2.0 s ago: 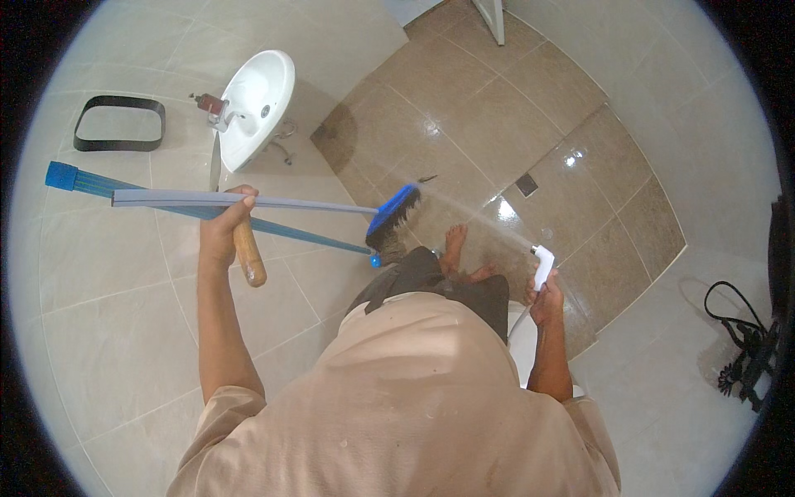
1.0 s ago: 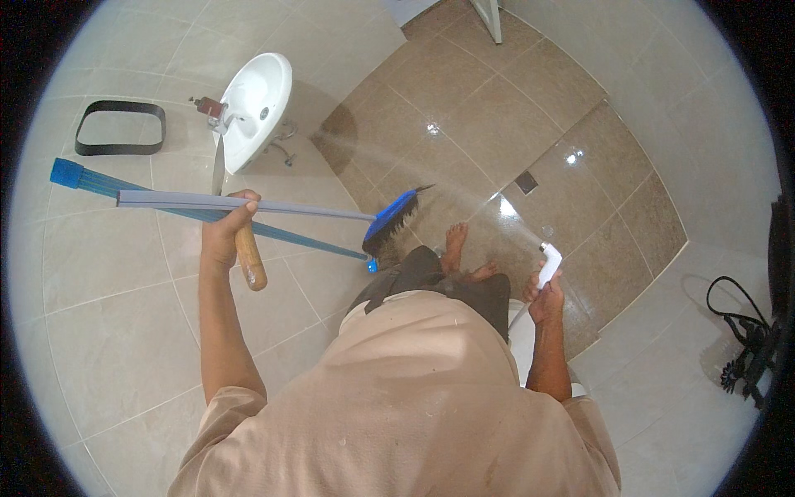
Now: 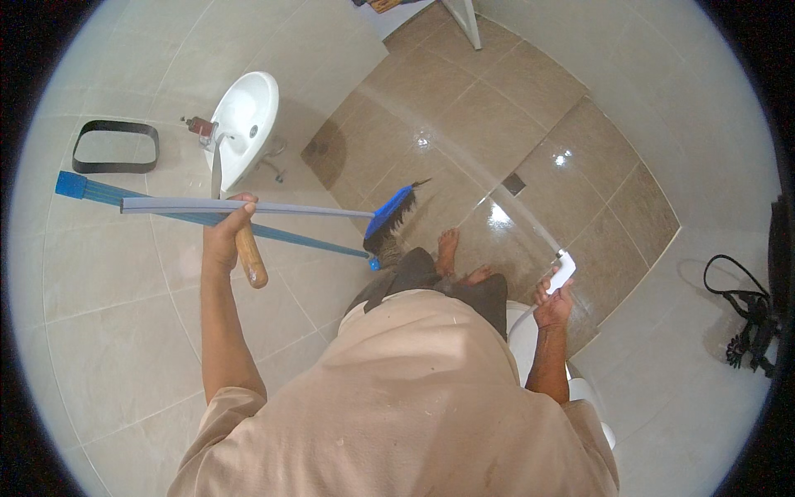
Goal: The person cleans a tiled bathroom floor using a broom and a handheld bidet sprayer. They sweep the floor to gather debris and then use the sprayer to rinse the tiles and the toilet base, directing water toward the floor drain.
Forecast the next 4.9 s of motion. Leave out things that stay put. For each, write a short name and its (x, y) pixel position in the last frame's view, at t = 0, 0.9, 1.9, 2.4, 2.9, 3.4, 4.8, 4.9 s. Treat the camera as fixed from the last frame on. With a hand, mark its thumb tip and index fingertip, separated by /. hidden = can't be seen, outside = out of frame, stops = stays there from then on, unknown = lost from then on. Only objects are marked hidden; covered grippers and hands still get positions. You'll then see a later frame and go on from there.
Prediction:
white handheld bidet sprayer: (563, 270) (558, 262) (559, 260) (544, 256) (517, 287) (468, 319) hidden hidden
blue broom with lavender handle and black bristles: (292, 210) (293, 211) (298, 211) (293, 208) (303, 212) (261, 198) (263, 215) (261, 209)
string mop with blue handle: (242, 226) (242, 228) (246, 228) (243, 224) (254, 226) (222, 230) (182, 224) (184, 223)
metal trowel with wooden handle: (230, 215) (231, 216) (234, 214) (232, 214) (231, 211) (163, 205) (215, 228) (215, 224)
left hand: (250, 207)/(250, 199) (253, 209)/(252, 201) (257, 208)/(256, 201) (250, 205)/(250, 197) (239, 205)/(243, 197) (167, 198)/(175, 188) (228, 224)/(230, 211) (227, 223)/(230, 209)
right hand: (571, 280)/(555, 269) (568, 272)/(550, 263) (570, 267)/(553, 260) (555, 258)/(538, 257) (509, 290)/(518, 290) (456, 324)/(464, 328) (275, 185)/(278, 192) (275, 180)/(278, 186)

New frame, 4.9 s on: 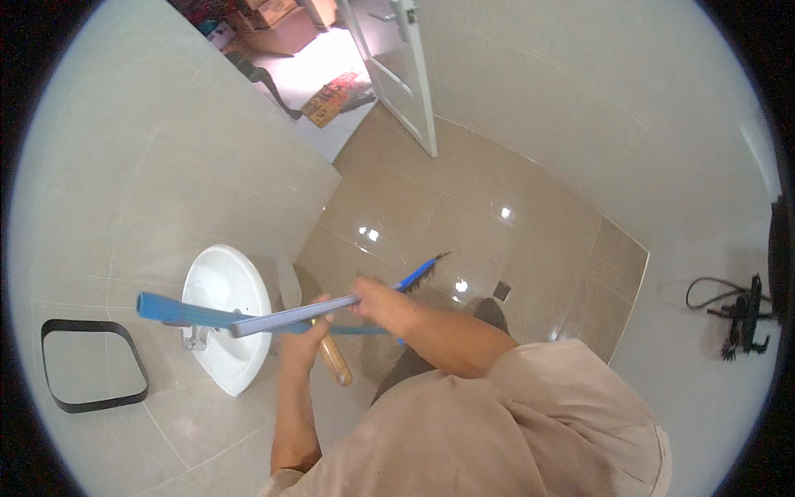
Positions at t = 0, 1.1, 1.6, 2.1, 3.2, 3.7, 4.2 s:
blue broom with lavender handle and black bristles: (348, 301) (419, 138) (422, 149) (424, 158) (424, 173) (426, 165) (510, 179)
string mop with blue handle: (271, 323) (310, 262) (311, 261) (315, 253) (322, 239) (345, 192) (439, 162)
metal trowel with wooden handle: (312, 321) (311, 257) (305, 261) (313, 252) (328, 233) (359, 188) (424, 170)
left hand: (329, 317)/(324, 302) (316, 250)/(319, 256) (307, 256)/(310, 262) (314, 250)/(316, 253) (334, 228)/(339, 234) (365, 180)/(367, 186) (444, 164)/(437, 170)
right hand: (346, 272)/(348, 279) (437, 144)/(440, 144) (438, 151)/(442, 151) (429, 161)/(432, 162) (438, 177)/(439, 173) (435, 170)/(438, 169) (518, 188)/(526, 189)

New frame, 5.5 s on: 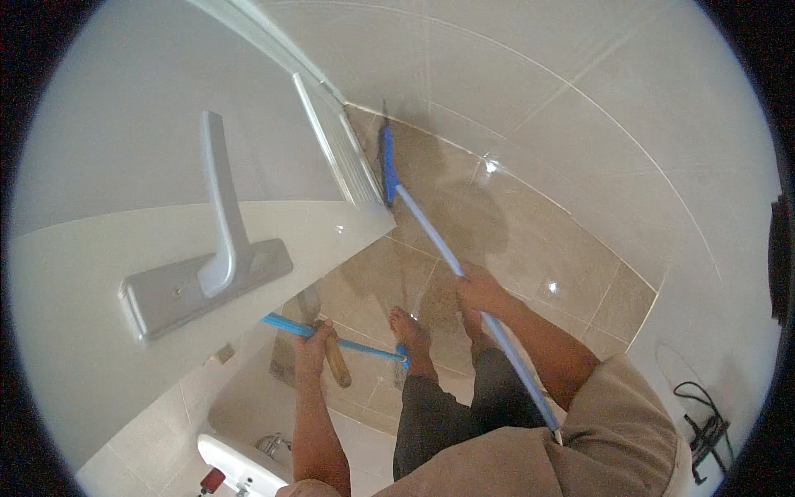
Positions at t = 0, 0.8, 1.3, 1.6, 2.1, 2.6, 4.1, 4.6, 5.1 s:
blue broom with lavender handle and black bristles: (456, 267) (466, 224) (462, 184) (453, 281) (449, 252) (476, 265) (466, 221) (388, 317) (455, 238)
string mop with blue handle: (329, 338) (327, 334) (331, 318) (314, 355) (326, 421) (331, 423) (335, 440) (341, 442) (350, 442)
metal trowel with wooden handle: (320, 329) (307, 326) (318, 306) (316, 347) (322, 415) (326, 420) (324, 445) (333, 447) (347, 446)
white door with frosted panel: (211, 143) (225, 195) (236, 186) (261, 189) (225, 250) stops
left hand: (328, 324)/(324, 324) (313, 313)/(309, 309) (325, 298)/(323, 295) (321, 345)/(317, 340) (328, 412)/(325, 406) (330, 415)/(329, 412) (327, 438)/(321, 433) (335, 440)/(328, 436) (347, 441)/(342, 440)
right hand: (456, 282)/(458, 269) (495, 242)/(497, 237) (484, 208)/(486, 199) (474, 302)/(475, 285) (458, 263)/(461, 261) (483, 272)/(488, 267) (473, 235)/(472, 226) (403, 313)/(407, 304) (459, 251)/(462, 246)

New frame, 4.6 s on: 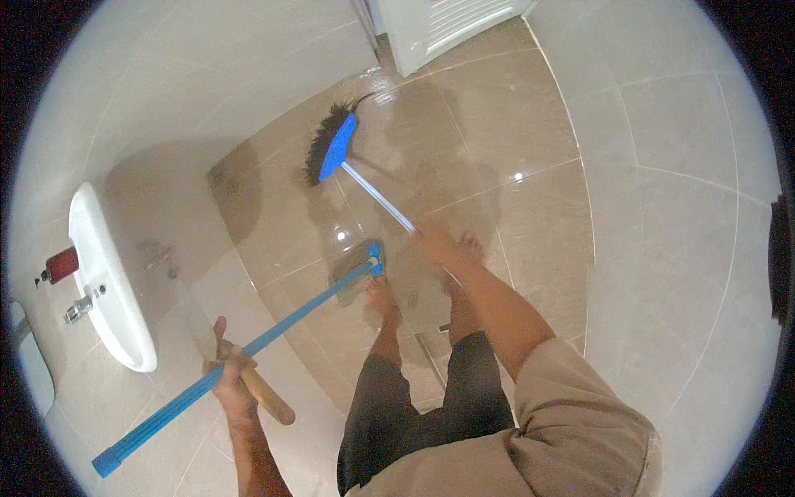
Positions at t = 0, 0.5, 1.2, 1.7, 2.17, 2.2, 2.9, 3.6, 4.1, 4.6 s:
blue broom with lavender handle and black bristles: (400, 219) (536, 231) (417, 161) (363, 191) (407, 203) (392, 203) (446, 195) (368, 195) (416, 196) (323, 159)
string mop with blue handle: (245, 353) (250, 346) (259, 358) (254, 369) (251, 370) (253, 371) (257, 372) (272, 389) (286, 391) (280, 381)
metal trowel with wooden handle: (229, 354) (242, 349) (250, 356) (252, 369) (246, 372) (247, 374) (251, 375) (267, 392) (277, 399) (271, 394)
left hand: (240, 352)/(226, 324) (247, 345)/(239, 332) (260, 352)/(245, 336) (256, 360)/(247, 345) (251, 362)/(253, 359) (252, 364)/(255, 361) (255, 368)/(254, 357) (270, 383)/(271, 373) (282, 389)/(279, 380) (274, 383)/(272, 374)
right hand: (423, 235)/(431, 227) (528, 247)/(528, 242) (407, 171)/(413, 165) (388, 208)/(389, 194) (437, 227)/(440, 215) (411, 221)/(415, 210) (460, 215)/(461, 198) (394, 218)/(398, 202) (466, 228)/(462, 209) (356, 172)/(356, 163)

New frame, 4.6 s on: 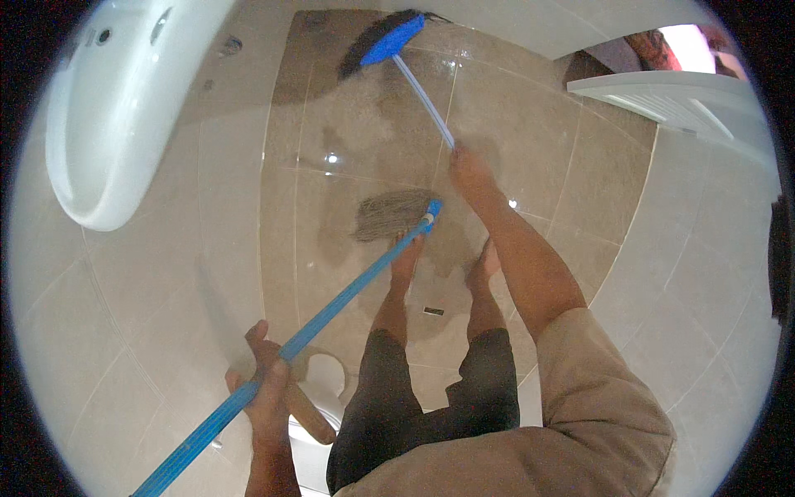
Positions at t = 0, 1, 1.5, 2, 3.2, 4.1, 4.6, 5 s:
blue broom with lavender handle and black bristles: (442, 128) (413, 267) (401, 136) (405, 198) (594, 292) (569, 326) (559, 372) (498, 374)
string mop with blue handle: (286, 355) (304, 401) (307, 416) (311, 428) (301, 397) (293, 367) (319, 389) (369, 398)
metal trowel with wooden handle: (263, 367) (303, 393) (309, 407) (313, 406) (292, 391) (278, 364) (317, 391) (359, 402)
left hand: (285, 360)/(264, 332) (320, 396)/(304, 372) (323, 409)/(311, 382) (324, 410)/(319, 392) (317, 399)/(308, 381) (300, 373)/(291, 336) (340, 388)/(335, 360) (389, 397)/(382, 346)
right hand: (462, 169)/(464, 160) (424, 283)/(414, 258) (368, 136)/(373, 127) (412, 197)/(405, 180) (592, 280)/(586, 280) (547, 322)/(551, 318) (550, 386)/(562, 375) (499, 381)/(504, 369)

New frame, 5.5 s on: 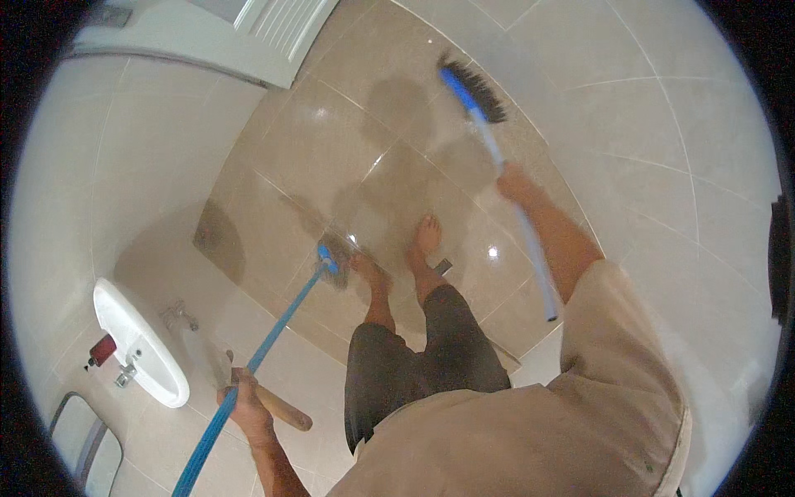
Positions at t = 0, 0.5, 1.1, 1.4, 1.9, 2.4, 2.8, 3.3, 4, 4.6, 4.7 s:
blue broom with lavender handle and black bristles: (504, 174) (552, 221) (429, 311) (496, 283) (511, 212) (601, 149) (572, 125) stops
string mop with blue handle: (248, 373) (243, 370) (198, 381) (188, 277) outside (572, 20) (567, 52) (572, 36) (543, 24) stops
metal trowel with wooden handle: (246, 385) (245, 381) (229, 425) (283, 433) (647, 88) (655, 75) (637, 93) (641, 267) (512, 373) (503, 400) (492, 412)
left hand: (245, 379)/(232, 362) (251, 376)/(235, 357) (233, 415)/(218, 387) (300, 434)/(278, 376) (687, 83)/(667, 41) (669, 88)/(664, 73) (647, 96)/(627, 83) (666, 69)/(643, 67) (592, 54)/(576, 30) (491, 393)/(495, 381) (478, 403)/(480, 393)
right hand: (493, 188)/(493, 179) (548, 236)/(548, 221) (435, 343)/(434, 338) (497, 301)/(495, 301) (546, 219)/(540, 214) (619, 156)/(610, 145) (633, 114)/(617, 105) (613, 288)/(619, 286) (500, 380)/(491, 374) (484, 416)/(483, 406) (477, 425)/(477, 416)

